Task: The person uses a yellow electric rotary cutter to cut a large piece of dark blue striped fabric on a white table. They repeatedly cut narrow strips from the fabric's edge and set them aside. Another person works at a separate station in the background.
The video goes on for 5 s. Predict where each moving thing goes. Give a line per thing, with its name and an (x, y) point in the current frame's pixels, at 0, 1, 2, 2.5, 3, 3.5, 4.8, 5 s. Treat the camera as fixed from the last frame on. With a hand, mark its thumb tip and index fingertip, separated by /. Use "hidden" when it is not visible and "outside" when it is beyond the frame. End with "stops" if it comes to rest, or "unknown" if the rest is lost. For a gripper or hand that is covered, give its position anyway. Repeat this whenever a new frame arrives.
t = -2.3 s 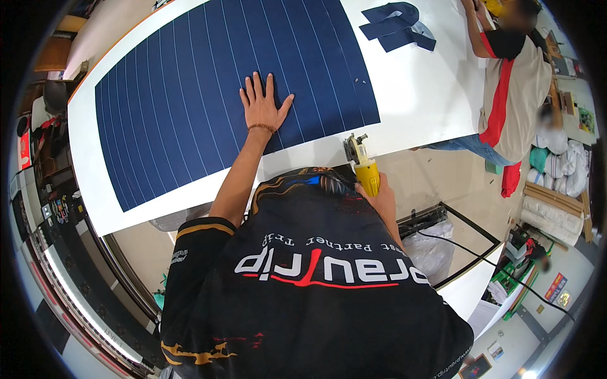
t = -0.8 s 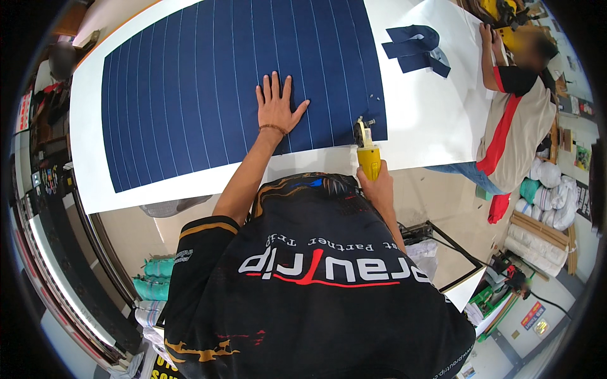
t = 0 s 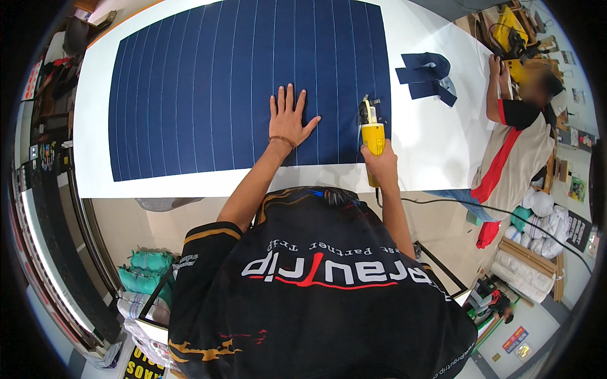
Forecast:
yellow electric rotary cutter: (372, 133) (372, 78) (370, 32) (367, 17) (378, 12) (388, 137) (353, 187) (353, 185)
right hand: (364, 147)/(377, 148) (364, 88)/(380, 89) (362, 37)/(375, 43) (357, 20)/(372, 27) (369, 18)/(373, 22) (377, 162)/(384, 141) (345, 206)/(356, 199) (345, 202)/(357, 196)

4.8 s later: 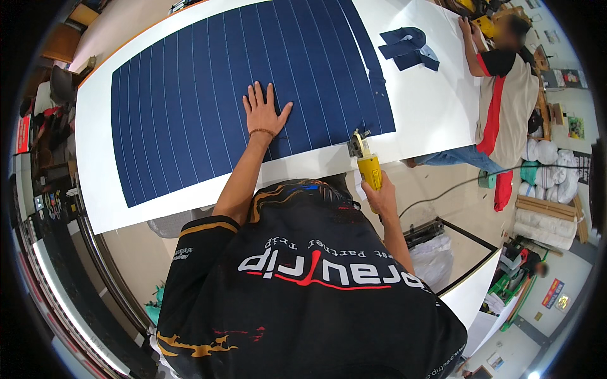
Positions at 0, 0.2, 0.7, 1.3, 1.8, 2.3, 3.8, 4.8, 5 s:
yellow electric rotary cutter: (367, 163) (367, 160) (364, 146) (359, 117) (352, 91) (347, 68) (320, 1) (360, 167) (357, 180)
right hand: (363, 181)/(373, 174) (363, 178)/(373, 171) (361, 164)/(371, 157) (357, 135)/(367, 131) (350, 107)/(361, 105) (343, 81)/(354, 81) (317, 6)/(327, 13) (359, 182)/(368, 174) (353, 196)/(367, 187)

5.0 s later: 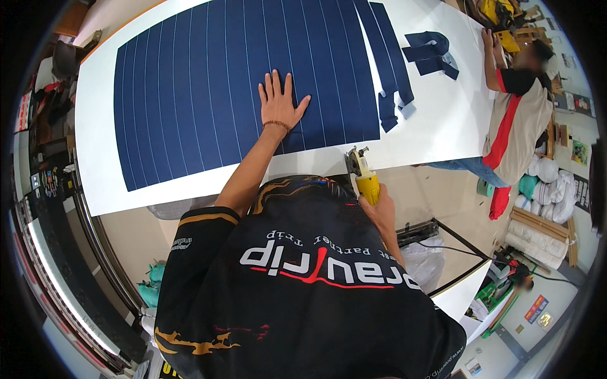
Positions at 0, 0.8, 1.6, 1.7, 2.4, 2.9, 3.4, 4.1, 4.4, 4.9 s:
yellow electric rotary cutter: (366, 180) (363, 164) (361, 133) (360, 127) (354, 79) (349, 46) (343, 20) outside outside (409, 32)
right hand: (361, 195)/(375, 187) (354, 177)/(371, 174) (353, 143)/(370, 142) (352, 138)/(370, 135) (346, 89)/(366, 86) (341, 54)/(361, 52) (335, 25)/(355, 26) (327, 3)/(347, 5) outside (409, 25)/(401, 33)

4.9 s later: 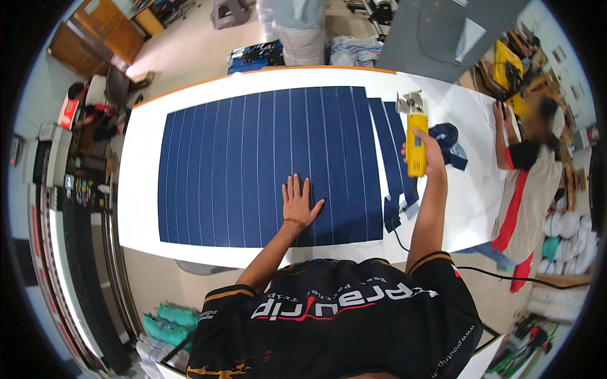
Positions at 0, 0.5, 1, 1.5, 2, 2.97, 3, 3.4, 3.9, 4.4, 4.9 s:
yellow electric rotary cutter: (415, 135) (439, 226) (432, 242) (427, 236) (423, 234) (424, 245) (424, 245) (423, 240) (401, 213) (403, 219) (407, 253)
large dark blue striped fabric: (260, 169) (260, 169) (260, 169) (260, 169) (265, 161) (304, 158) (306, 158) (317, 150) (314, 151) (307, 160) (314, 164)
bunch of dark blue fabric strips: (387, 159) (382, 169) (386, 157) (448, 159) stops
left hand: (323, 200)/(306, 178) (350, 181)/(365, 150) (393, 161)/(401, 155) (412, 139)/(408, 118) (361, 155)/(336, 131) (399, 145)/(374, 123) (402, 146)/(377, 123) (420, 130)/(398, 113) (280, 162)/(260, 158) (254, 214)/(228, 209) (292, 203)/(266, 192)
right hand: (414, 129)/(409, 136) (440, 226)/(433, 227) (431, 245)/(426, 244) (427, 243)/(422, 242) (425, 241)/(419, 240) (425, 250)/(420, 250) (425, 250)/(420, 250) (423, 248)/(417, 245) (398, 224)/(399, 215) (399, 228)/(402, 220) (403, 262)/(409, 257)

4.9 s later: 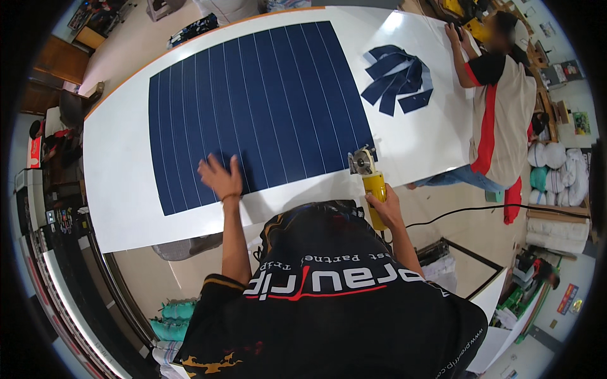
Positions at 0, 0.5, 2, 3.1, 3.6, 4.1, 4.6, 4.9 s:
yellow electric rotary cutter: (372, 186) (378, 201) (374, 160) (360, 105) (353, 77) (346, 56) (340, 39) (337, 31)
left hand: (236, 158)/(210, 155) (315, 138)/(293, 112) (315, 139)/(294, 114) unknown
right hand: (368, 196)/(375, 190) (372, 215)/(386, 208) (368, 172)/(384, 169) (355, 115)/(372, 110) (347, 87)/(365, 83) (339, 64)/(357, 61) (333, 46)/(351, 44) (330, 38)/(347, 36)

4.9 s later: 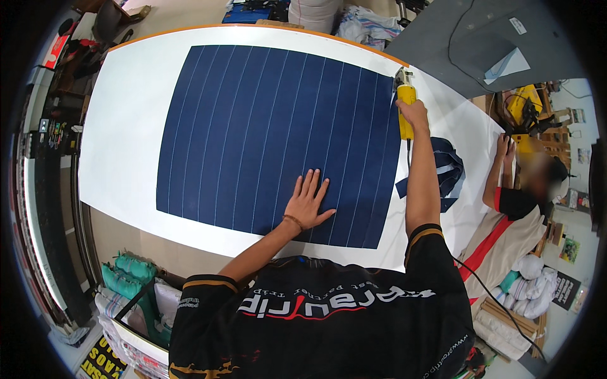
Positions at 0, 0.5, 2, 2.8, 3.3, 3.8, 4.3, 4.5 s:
yellow electric rotary cutter: (406, 97) (418, 110) (352, 262) (362, 237) (370, 211) (376, 184) (383, 151) (386, 138)
right hand: (396, 102)/(412, 106) (409, 113)/(413, 118) (341, 275)/(356, 269) (349, 249)/(365, 246) (358, 223)/(374, 221) (365, 194)/(382, 192) (372, 160)/(388, 160) (375, 146)/(391, 147)

